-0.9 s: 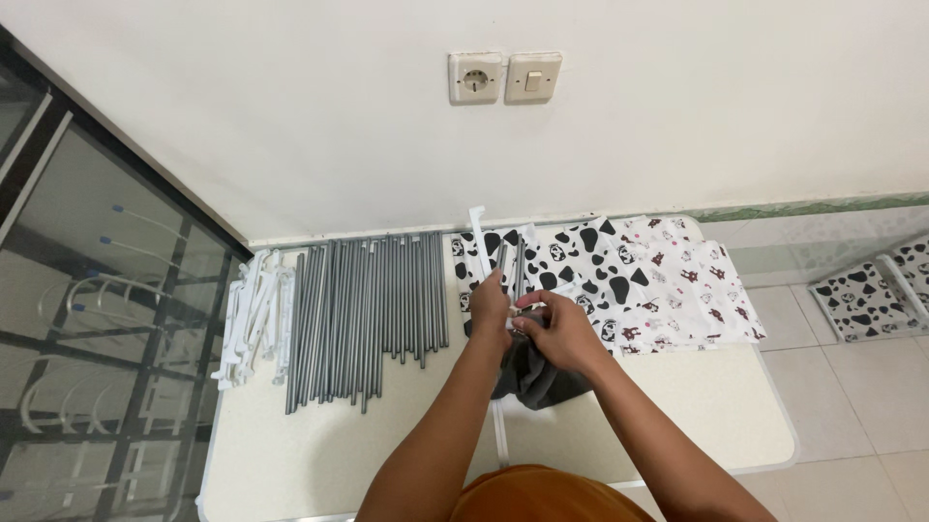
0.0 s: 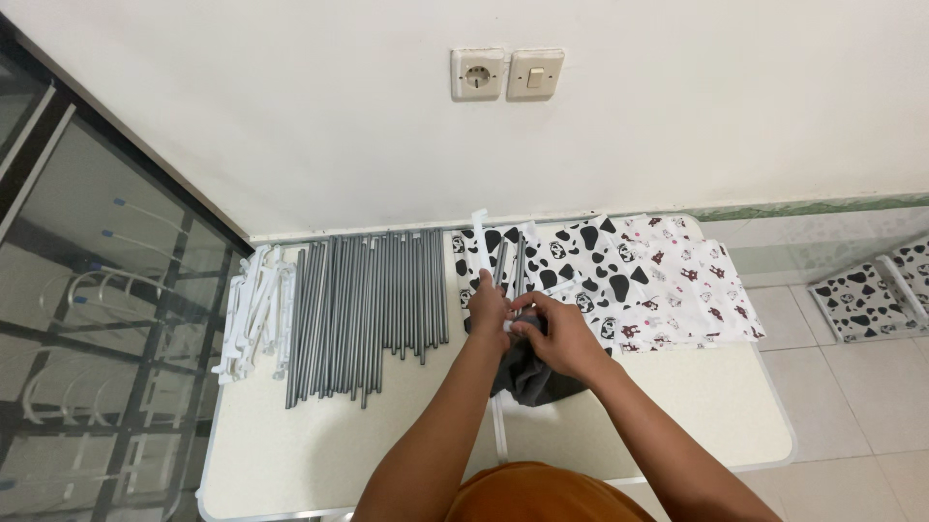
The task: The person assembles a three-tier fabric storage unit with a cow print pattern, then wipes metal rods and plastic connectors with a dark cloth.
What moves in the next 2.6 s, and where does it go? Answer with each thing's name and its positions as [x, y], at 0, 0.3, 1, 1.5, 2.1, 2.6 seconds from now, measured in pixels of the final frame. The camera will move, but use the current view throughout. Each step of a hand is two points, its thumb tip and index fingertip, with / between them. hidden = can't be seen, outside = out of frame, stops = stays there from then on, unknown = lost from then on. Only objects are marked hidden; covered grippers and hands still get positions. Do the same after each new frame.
white plastic connector: [485, 265] [505, 246] [500, 259] [498, 268] [497, 273] [535, 294]
dark gray cloth: [534, 371] [539, 372] [541, 374] [542, 376] [545, 367] [551, 342]
left hand: [483, 270]/[508, 288] [500, 266]/[515, 293] [497, 274]/[515, 302] [494, 278]/[510, 303] [494, 277]/[507, 303] [526, 296]/[524, 326]
right hand: [517, 323]/[514, 306] [522, 335]/[520, 321] [526, 336]/[528, 326] [523, 342]/[521, 322] [551, 304]/[546, 298] [572, 232]/[560, 252]

